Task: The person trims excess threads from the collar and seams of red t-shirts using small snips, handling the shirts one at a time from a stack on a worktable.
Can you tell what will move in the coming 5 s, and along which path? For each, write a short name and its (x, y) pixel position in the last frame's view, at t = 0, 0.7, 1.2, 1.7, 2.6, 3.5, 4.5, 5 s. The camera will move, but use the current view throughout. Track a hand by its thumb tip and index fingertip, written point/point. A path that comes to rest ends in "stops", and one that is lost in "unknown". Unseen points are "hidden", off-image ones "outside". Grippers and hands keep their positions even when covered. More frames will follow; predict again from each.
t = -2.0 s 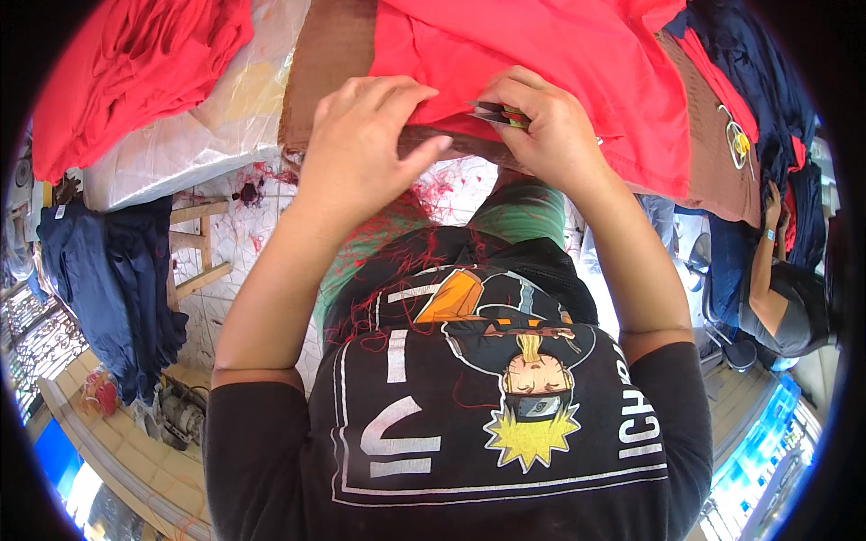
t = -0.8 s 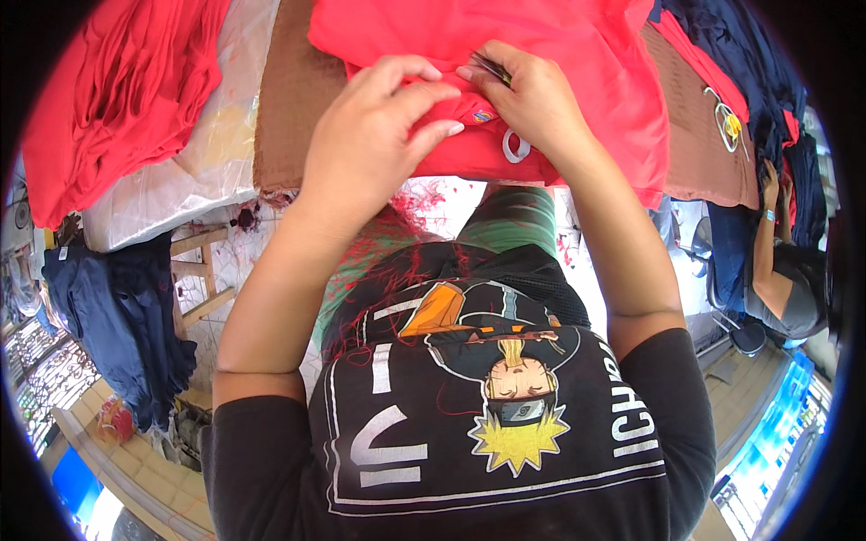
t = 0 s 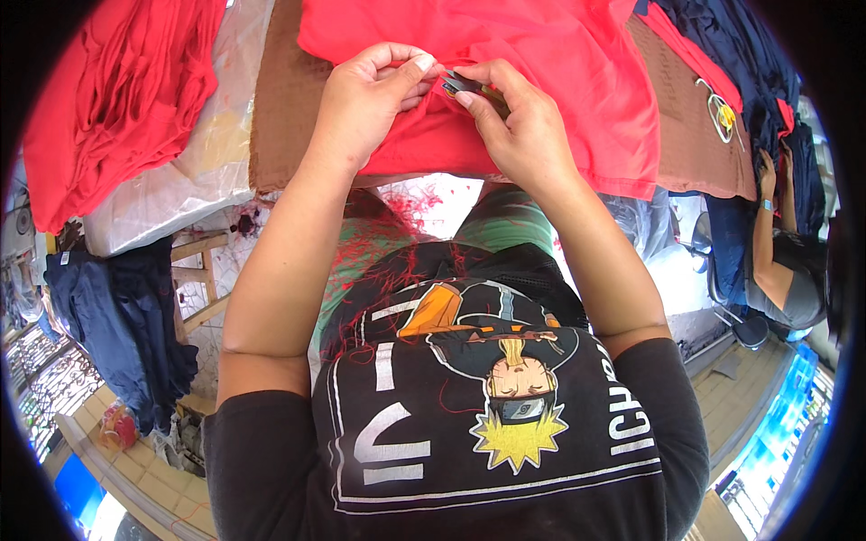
small thread snips: (467, 87) (470, 76) (458, 80) (457, 84) (453, 85) (460, 74) (470, 147) (478, 148)
left hand: (424, 56)/(429, 59) (418, 103)/(412, 83) (394, 90)/(399, 94) (417, 92)/(408, 85) (406, 86)/(409, 80) (370, 96)/(373, 107) (403, 111)/(413, 92) (384, 91)/(382, 88)
right hand: (461, 96)/(463, 75) (460, 85)/(464, 67) (452, 92)/(453, 77) (446, 90)/(448, 75) (442, 90)/(441, 75) (453, 86)/(451, 66) (473, 142)/(450, 122) (476, 147)/(454, 127)

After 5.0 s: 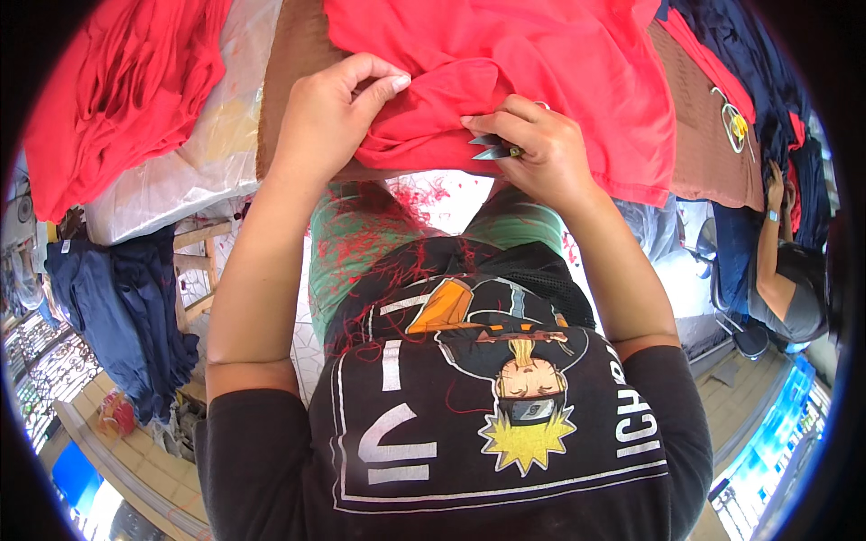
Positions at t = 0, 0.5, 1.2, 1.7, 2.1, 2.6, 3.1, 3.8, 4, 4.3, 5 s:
small thread snips: (494, 146) (473, 106) (459, 118) (456, 113) (500, 95) (505, 102) (489, 112) (394, 139) (466, 108) (546, 98) (755, 115)
red t-shirt with small logo: (525, 68) (519, 48) (523, 50) (526, 50) (524, 46) (526, 46) (494, 46) (482, 40) (476, 59) (476, 59) hidden
left hand: (400, 84)/(397, 80) (397, 74)/(406, 75) (407, 78)/(417, 78) (407, 79)/(419, 80) (405, 106)/(412, 80) (386, 80)/(389, 84) (295, 105)/(310, 123) (345, 128)/(355, 140) (190, 248)/(201, 212) (232, 224)/(228, 160) outside
right hand: (492, 145)/(471, 124) (460, 124)/(466, 88) (455, 127)/(457, 108) (457, 126)/(460, 107) (483, 103)/(492, 86) (491, 113)/(500, 95) (468, 124)/(475, 97) (405, 156)/(407, 127) (450, 129)/(455, 98) (516, 115)/(527, 68) (751, 106)/(750, 95)

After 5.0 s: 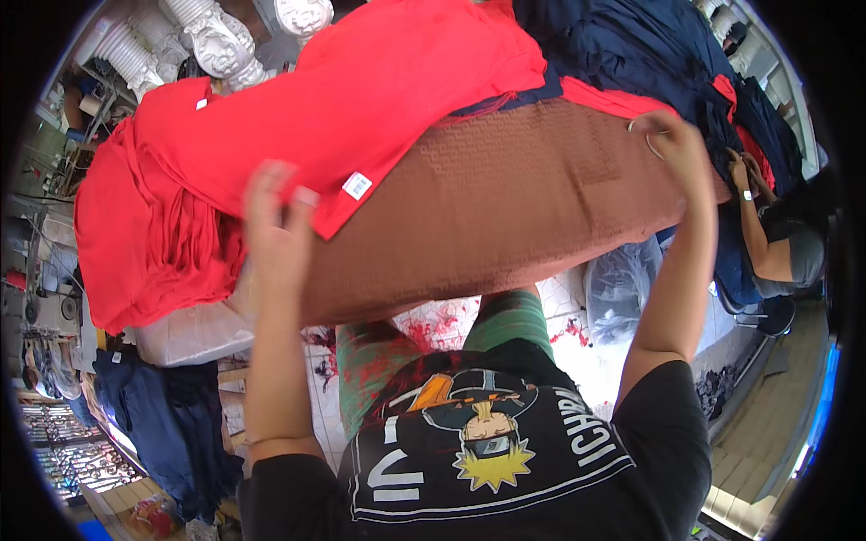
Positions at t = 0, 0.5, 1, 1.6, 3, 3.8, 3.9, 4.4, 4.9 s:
small thread snips: (655, 128) (607, 157) (554, 188) (555, 195) (413, 258) (487, 300) (486, 313) (487, 308) (514, 278)
red t-shirt with barcode label: (345, 108) (392, 84) (364, 197) (366, 204) (353, 219) (353, 223) (356, 211) (354, 201) (365, 177)
left hand: (302, 192)/(277, 167) (308, 212)/(310, 199) (304, 300)/(301, 286) (376, 321)/(378, 313) (381, 263)/(375, 259) (367, 288)/(368, 273) (374, 265)/(369, 250) (383, 273)/(374, 271) outside
right hand: (647, 124)/(644, 114) (497, 27)/(509, 27) (530, 182)/(538, 169) (523, 187)/(528, 176) (406, 266)/(406, 251) (468, 314)/(465, 305) (467, 327)/(471, 313) (472, 316)/(470, 301) (501, 285)/(498, 270)

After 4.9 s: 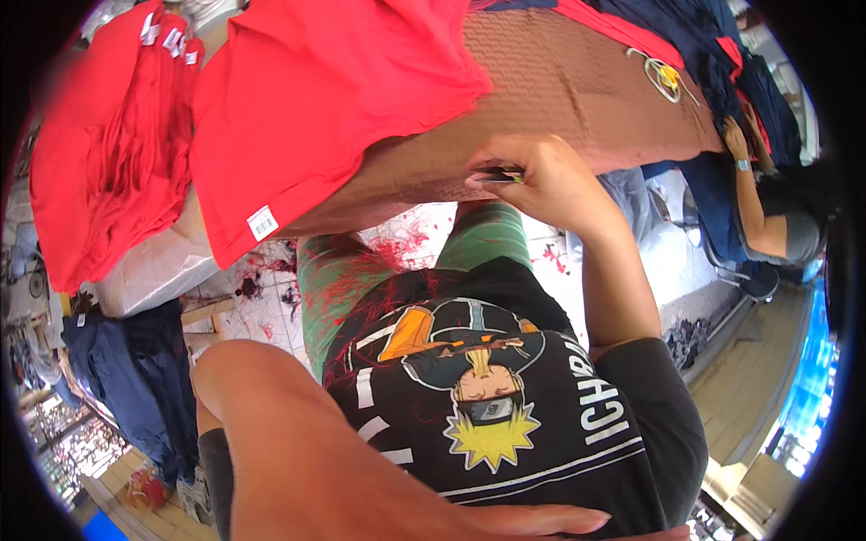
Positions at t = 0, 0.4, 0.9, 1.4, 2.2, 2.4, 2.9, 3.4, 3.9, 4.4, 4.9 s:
small thread snips: (501, 174) (509, 166) (509, 105) (532, 155) (503, 118) (520, 111) (553, 127) (526, 116) (508, 120) (539, 121) (534, 124)
left hand: outside/(583, 515) (552, 517)/(590, 479) (476, 109)/(484, 82) (462, 148)/(456, 137) (444, 104)/(466, 75) (460, 106)/(491, 74) (491, 128)/(510, 100) (489, 108)/(492, 88) (478, 100)/(472, 88) (469, 103)/(465, 99) (489, 103)/(481, 99)
right hand: (485, 182)/(483, 165) (509, 169)/(496, 154) (493, 105)/(499, 83) (515, 155)/(516, 146) (480, 119)/(481, 102) (486, 118)/(487, 114) (515, 122)/(508, 130) (496, 115)/(485, 97) (487, 121)/(486, 105) (518, 132)/(523, 110) (517, 133)/(521, 115)

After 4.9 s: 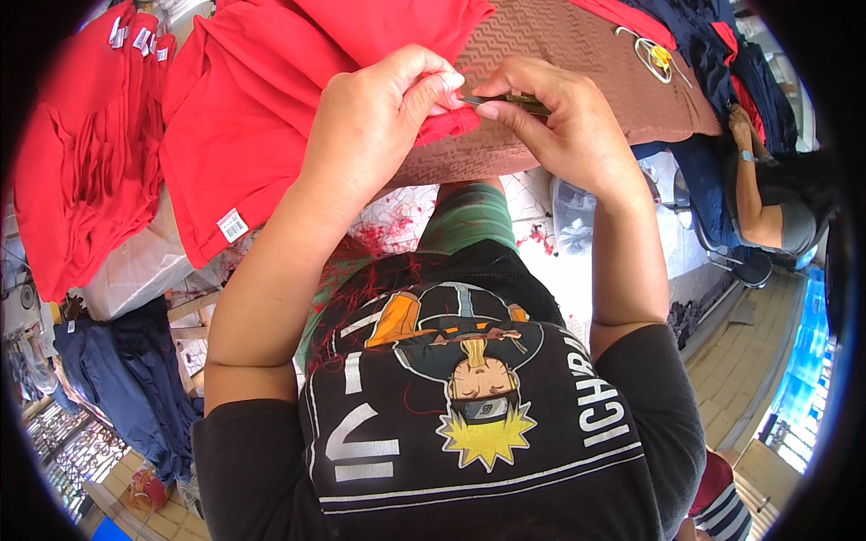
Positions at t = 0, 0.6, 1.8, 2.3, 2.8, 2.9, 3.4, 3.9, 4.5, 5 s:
small thread snips: (506, 101) (503, 95) (508, 108) (520, 143) (498, 107) (494, 105) (490, 141) (469, 139) (456, 130) (561, 86)
red t-shirt with barcode label: (287, 88) (289, 87) (288, 89) (286, 112) (298, 85) (297, 86) (305, 86) (310, 87) (305, 83) (323, 103)
left hand: (454, 80)/(447, 77) (452, 82)/(448, 75) (425, 122)/(442, 106) (411, 173)/(429, 127) (417, 119)/(412, 112) (410, 115)/(405, 110) (415, 158)/(419, 141) (414, 150)/(420, 137) (395, 123)/(410, 120) (319, 148)/(356, 138)
right hand: (488, 111)/(491, 91) (465, 96)/(470, 84) (492, 110)/(493, 88) (498, 146)/(479, 107) (455, 115)/(452, 112) (453, 113)/(452, 112) (474, 150)/(480, 122) (467, 151)/(466, 128) (456, 143)/(457, 120) (536, 93)/(547, 66)

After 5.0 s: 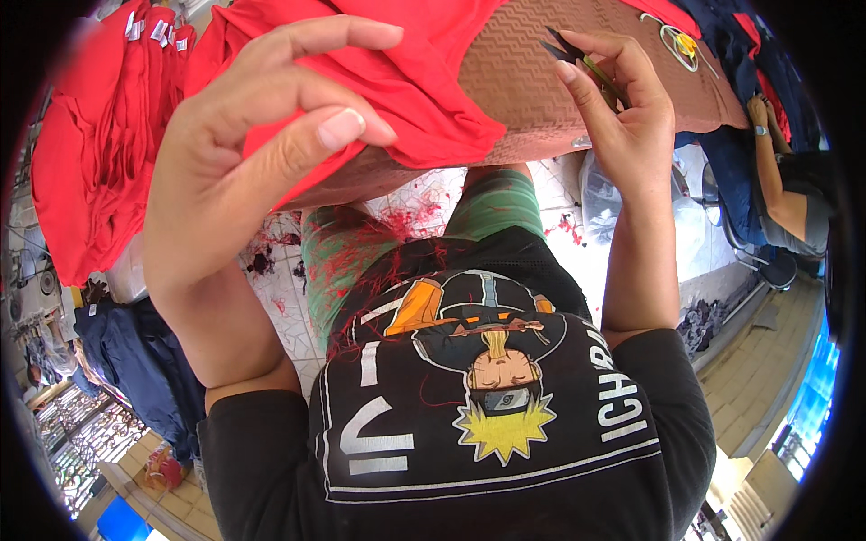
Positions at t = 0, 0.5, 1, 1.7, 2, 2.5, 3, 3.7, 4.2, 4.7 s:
small thread snips: (585, 64) (531, 103) (533, 69) (538, 75) (541, 72) (536, 83) (543, 93) (543, 129) (536, 111) (504, 88)
red t-shirt with barcode label: (338, 74) (332, 48) (337, 41) (331, 35) (330, 37) (328, 36) (329, 37) (333, 39) (328, 44) (326, 43)
left hand: (333, 117)/(374, 110) (462, 100)/(466, 89) (432, 151)/(436, 144) (459, 114)/(446, 63) (465, 114)/(446, 69) (453, 109)/(442, 91) (457, 93)/(452, 80) (466, 109)/(455, 77) (472, 113)/(467, 78) (455, 97)/(450, 65)
right hand: (560, 70)/(569, 43) (500, 99)/(502, 129) (504, 45)/(491, 57) (508, 55)/(495, 65) (492, 62)/(479, 80) (509, 67)/(504, 70) (494, 90)/(490, 85) (486, 118)/(489, 102) (492, 99)/(502, 84) (495, 105)/(505, 79)

